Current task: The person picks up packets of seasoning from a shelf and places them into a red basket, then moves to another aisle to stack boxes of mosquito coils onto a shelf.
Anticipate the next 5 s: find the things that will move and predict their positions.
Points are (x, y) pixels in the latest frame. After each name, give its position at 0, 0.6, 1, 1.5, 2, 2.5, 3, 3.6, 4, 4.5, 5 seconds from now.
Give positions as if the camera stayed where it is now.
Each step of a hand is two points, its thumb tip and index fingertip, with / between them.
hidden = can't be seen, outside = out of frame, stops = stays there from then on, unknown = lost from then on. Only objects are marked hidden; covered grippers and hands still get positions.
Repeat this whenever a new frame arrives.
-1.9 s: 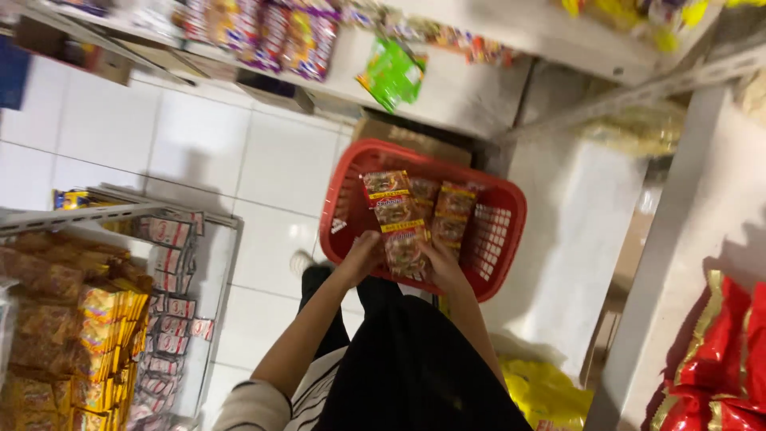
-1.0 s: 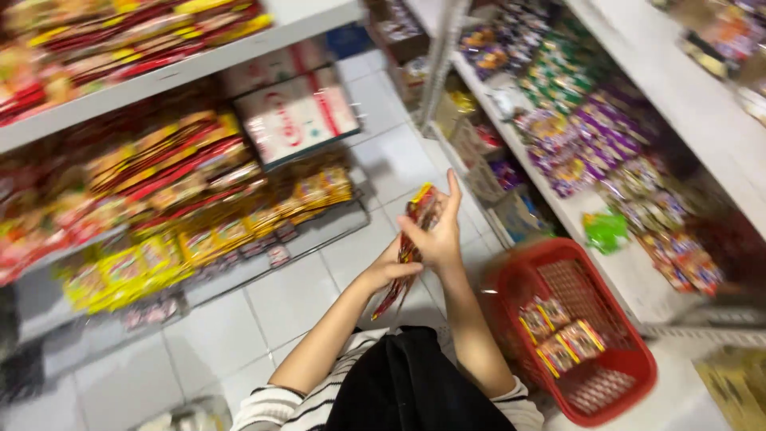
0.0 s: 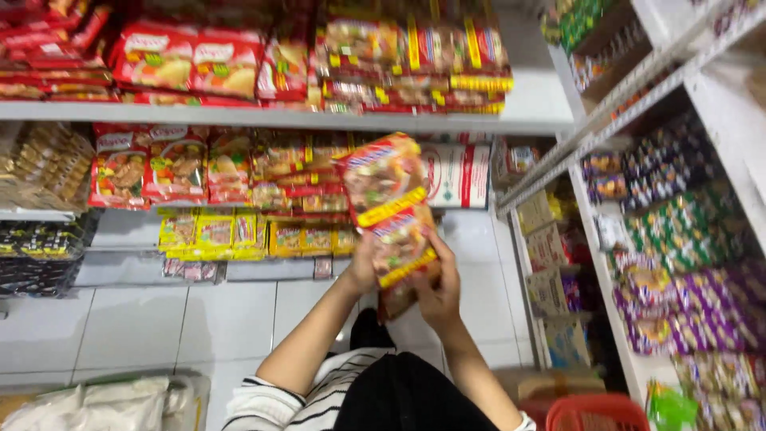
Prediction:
bundle of Sedaap seasoning sachet strips: (390, 221) (419, 9) (413, 4) (411, 7) (405, 16) stops
left hand: (374, 226)/(414, 214) (360, 53)/(351, 22) (361, 61)/(346, 32) (345, 42)/(332, 20) (394, 222)/(394, 201) (446, 361)/(451, 342) outside outside outside outside outside
right hand: (417, 270)/(436, 234) (434, 36)/(447, 10) (427, 62)/(433, 29) (423, 66)/(437, 22) (434, 224)/(432, 207) (482, 369)/(482, 356) outside outside outside outside outside

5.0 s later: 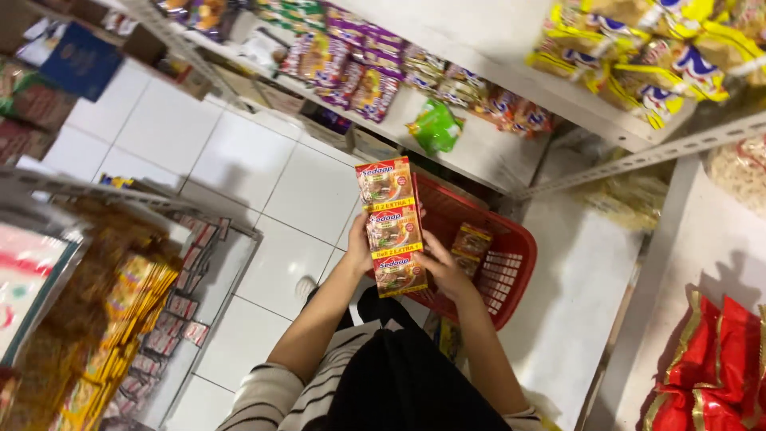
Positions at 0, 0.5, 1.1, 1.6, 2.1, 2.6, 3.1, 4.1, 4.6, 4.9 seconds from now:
bundle of Sedaap seasoning sachet strips: (393, 226) (267, 280) outside outside outside outside outside hidden hidden hidden
left hand: (370, 207)/(399, 197) (223, 272)/(260, 242) outside outside outside outside outside outside/(236, 430) (383, 340)/(391, 329) (437, 282)/(443, 271)
right hand: (416, 254)/(414, 231) (200, 286)/(186, 247) outside outside outside outside outside (284, 426)/(294, 399) (416, 335)/(425, 319) (459, 276)/(463, 272)

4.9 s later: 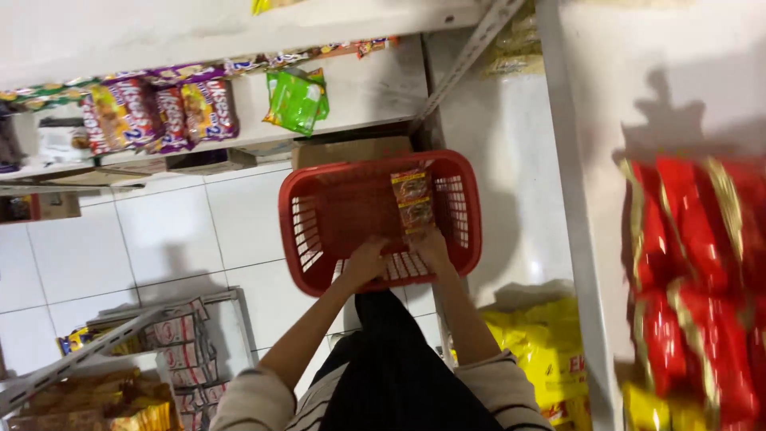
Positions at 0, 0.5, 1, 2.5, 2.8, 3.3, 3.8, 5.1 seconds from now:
bundle of Sedaap seasoning sachet strips: (414, 205) (419, 205) (417, 203) outside outside outside outside outside
left hand: (390, 255)/(391, 239) (407, 203)/(401, 173) (409, 219)/(405, 203) outside outside outside outside outside
right hand: (409, 232)/(413, 223) (412, 233)/(421, 231) (425, 228)/(411, 238) outside outside outside outside outside

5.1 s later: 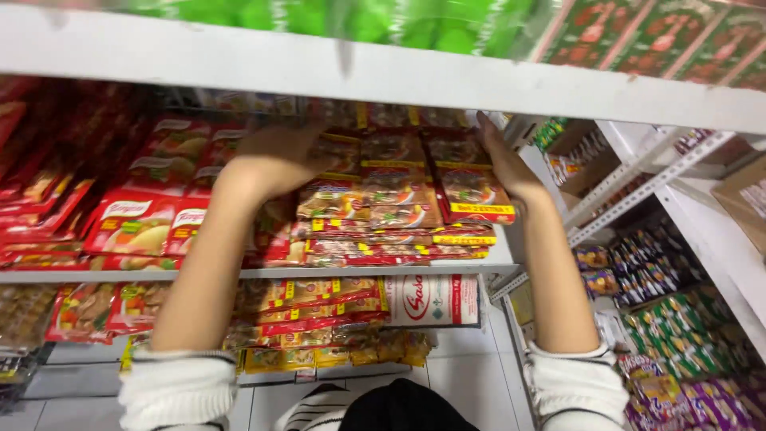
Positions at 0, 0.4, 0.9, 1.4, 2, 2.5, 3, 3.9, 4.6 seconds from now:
bundle of Sedaap seasoning sachet strips: (389, 116) (412, 114) hidden hidden hidden hidden hidden hidden hidden
left hand: (338, 162)/(330, 111) (359, 193)/(338, 149) (551, 427)/(559, 412) outside outside outside outside outside outside
right hand: (490, 123)/(480, 110) (521, 153)/(497, 138) outside/(591, 426) outside outside outside outside outside outside

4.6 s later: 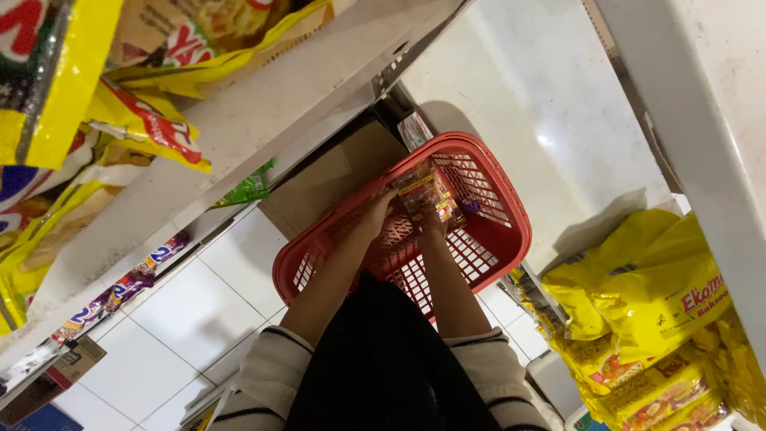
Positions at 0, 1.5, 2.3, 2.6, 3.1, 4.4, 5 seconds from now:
bundle of Sedaap seasoning sachet strips: (421, 195) (439, 392) outside outside outside outside outside
left hand: (398, 187)/(388, 177) (405, 329)/(405, 292) outside outside outside outside outside
right hand: (429, 197)/(424, 199) outside/(465, 400) outside outside outside outside outside

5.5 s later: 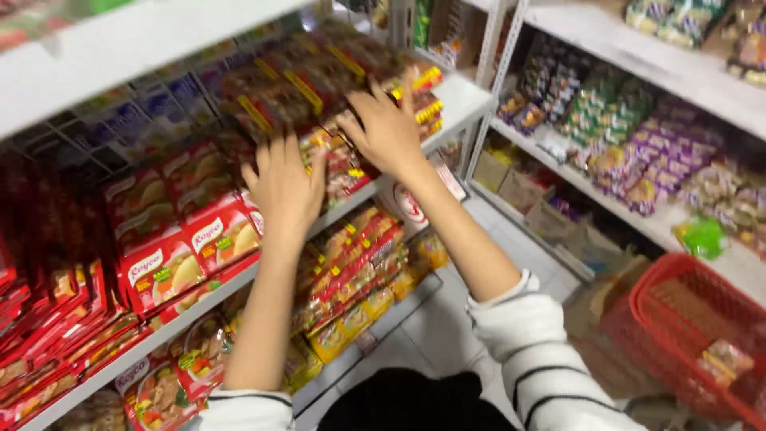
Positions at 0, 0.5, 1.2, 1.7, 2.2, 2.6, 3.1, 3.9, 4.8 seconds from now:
bundle of Sedaap seasoning sachet strips: (723, 362) (723, 362) (723, 362) (723, 362) (723, 362) (723, 362) (723, 362) (715, 379) (724, 370)
left hand: (319, 152)/(288, 135) (347, 213)/(329, 185) (493, 348)/(499, 335) (629, 356)/(643, 350) (704, 353)/(713, 356) (748, 311)/(752, 313) (710, 340)/(703, 345) (710, 369)/(700, 371) (701, 355)/(687, 366)
right hand: (340, 118)/(351, 95) (353, 185)/(344, 156) (555, 388)/(554, 375) (668, 366)/(667, 356) (734, 395)/(742, 390) outside (718, 356)/(750, 373) (695, 383)/(706, 394) (742, 356)/(746, 373)

